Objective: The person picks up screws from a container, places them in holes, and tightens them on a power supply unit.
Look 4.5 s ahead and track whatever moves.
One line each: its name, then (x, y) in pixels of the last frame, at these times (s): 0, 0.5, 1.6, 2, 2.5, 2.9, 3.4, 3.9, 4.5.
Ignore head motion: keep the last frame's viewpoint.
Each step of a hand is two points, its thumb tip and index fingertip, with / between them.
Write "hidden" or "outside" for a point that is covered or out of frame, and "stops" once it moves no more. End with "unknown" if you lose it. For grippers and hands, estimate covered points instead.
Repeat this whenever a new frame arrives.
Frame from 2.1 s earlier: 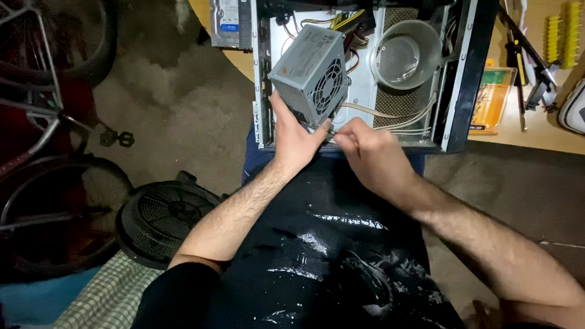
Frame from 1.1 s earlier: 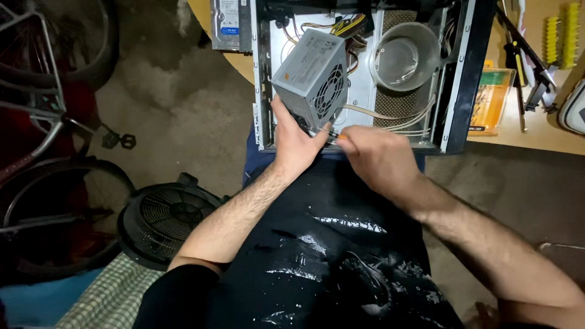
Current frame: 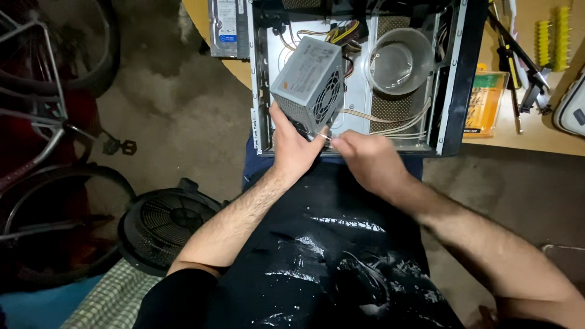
orange-handled screwdriver: (338, 142) (337, 142) (341, 143) (344, 144) (342, 143) (339, 143) (341, 145) (346, 143) (389, 131)
left hand: (324, 128)/(282, 94) (326, 128)/(284, 94) (323, 129)/(281, 93) (326, 129)/(282, 93) (325, 128)/(281, 93) (324, 130)/(281, 95) (323, 127)/(284, 91) (327, 127)/(282, 91) (313, 105)/(275, 72)
right hand: (337, 146)/(344, 149) (338, 149)/(346, 150) (337, 145)/(345, 145) (339, 151)/(343, 136) (336, 145)/(336, 140) (334, 149)/(340, 145) (331, 147)/(337, 147) (333, 145)/(335, 141) (379, 134)/(379, 133)

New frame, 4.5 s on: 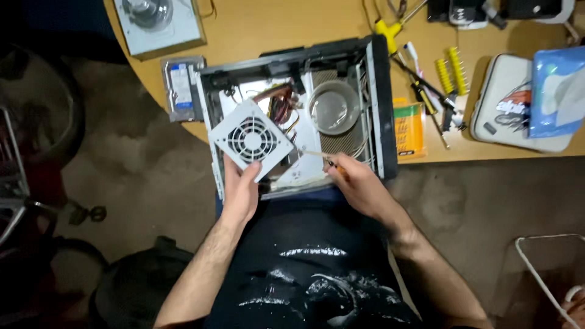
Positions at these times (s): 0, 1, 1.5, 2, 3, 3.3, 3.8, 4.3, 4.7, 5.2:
grey power supply unit: (253, 143) (253, 150) (254, 149) (256, 148) (257, 150) (258, 150) (263, 151) (265, 148) (264, 148) (256, 143)
orange-handled screwdriver: (336, 166) (379, 118) (354, 117) (348, 117) (349, 115) (356, 117) (329, 137) (300, 160) (296, 162) (325, 150)
left hand: (265, 155)/(229, 131) (256, 164)/(235, 142) (261, 163)/(237, 142) (261, 163)/(238, 141) (260, 165)/(236, 144) (264, 165)/(236, 142) (265, 167)/(242, 146) (260, 165)/(247, 149) (263, 160)/(251, 144) (250, 164)/(232, 149)
right hand: (329, 171)/(329, 169) (368, 119)/(384, 100) (345, 119)/(345, 109) (342, 121)/(344, 114) (343, 121)/(345, 113) (349, 115)/(354, 107) (336, 125)/(336, 118) (305, 169)/(311, 164) (305, 167)/(285, 160) (321, 161)/(315, 149)

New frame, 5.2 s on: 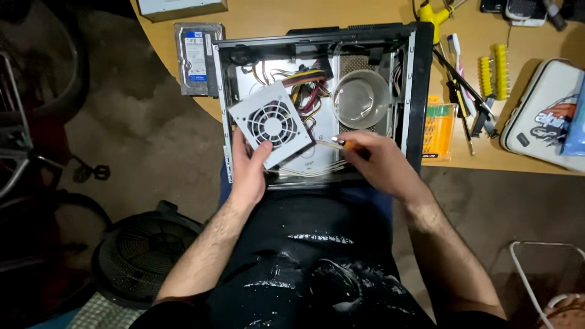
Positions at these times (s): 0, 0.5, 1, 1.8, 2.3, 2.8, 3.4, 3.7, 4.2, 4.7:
orange-handled screwdriver: (347, 144) (317, 156) (315, 155) (332, 155) stops
left hand: (264, 147)/(246, 128) (270, 128)/(230, 112) (264, 136)/(231, 116) (266, 144)/(249, 121) stops
right hand: (343, 155)/(337, 141) (320, 162)/(322, 160) (318, 156)/(317, 156) (330, 164)/(323, 148) (325, 161)/(322, 149) (325, 160)/(321, 149) (331, 162)/(324, 151) (332, 155)/(318, 142) (332, 161)/(309, 150) (331, 162)/(308, 151)

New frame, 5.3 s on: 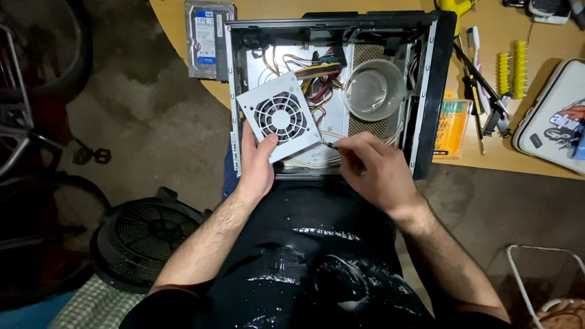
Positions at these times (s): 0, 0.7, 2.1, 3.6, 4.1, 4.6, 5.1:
grey power supply unit: (279, 117) (280, 118) (284, 119) (293, 129) (295, 136) stops
orange-handled screwdriver: (339, 147) (339, 144) (341, 148) (329, 145) (310, 135) (304, 135) (304, 133)
left hand: (274, 135)/(258, 109) (275, 135)/(258, 109) (287, 136)/(254, 107) (286, 147)/(261, 121) (281, 130)/(261, 94) (281, 132)/(263, 99) (283, 132)/(265, 100)
right hand: (345, 156)/(333, 144) (344, 149)/(335, 141) (341, 154)/(339, 146) (325, 150)/(318, 140) (302, 137)/(296, 128) (298, 132)/(288, 126) (283, 130)/(282, 129)

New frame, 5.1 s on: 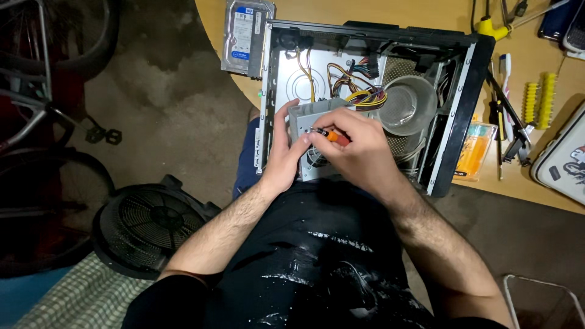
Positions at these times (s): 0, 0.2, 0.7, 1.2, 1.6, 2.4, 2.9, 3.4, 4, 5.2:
orange-handled screwdriver: (334, 136) (334, 135) (331, 141) (336, 218) (341, 280) (340, 138) (337, 130) (331, 129) (332, 116) (333, 117)
left hand: (309, 133)/(295, 100) (309, 132)/(293, 100) (309, 128)/(292, 92) (307, 132)/(295, 100) (307, 134)/(295, 101) (310, 130)/(291, 93) (305, 133)/(299, 110) (314, 138)/(307, 112) stops
right hand: (313, 131)/(313, 129) (314, 128)/(312, 129) (317, 127)/(309, 131) (354, 275)/(326, 284) (337, 275)/(334, 275) (313, 143)/(313, 140) (314, 130)/(312, 128) (311, 131)/(313, 124) stops

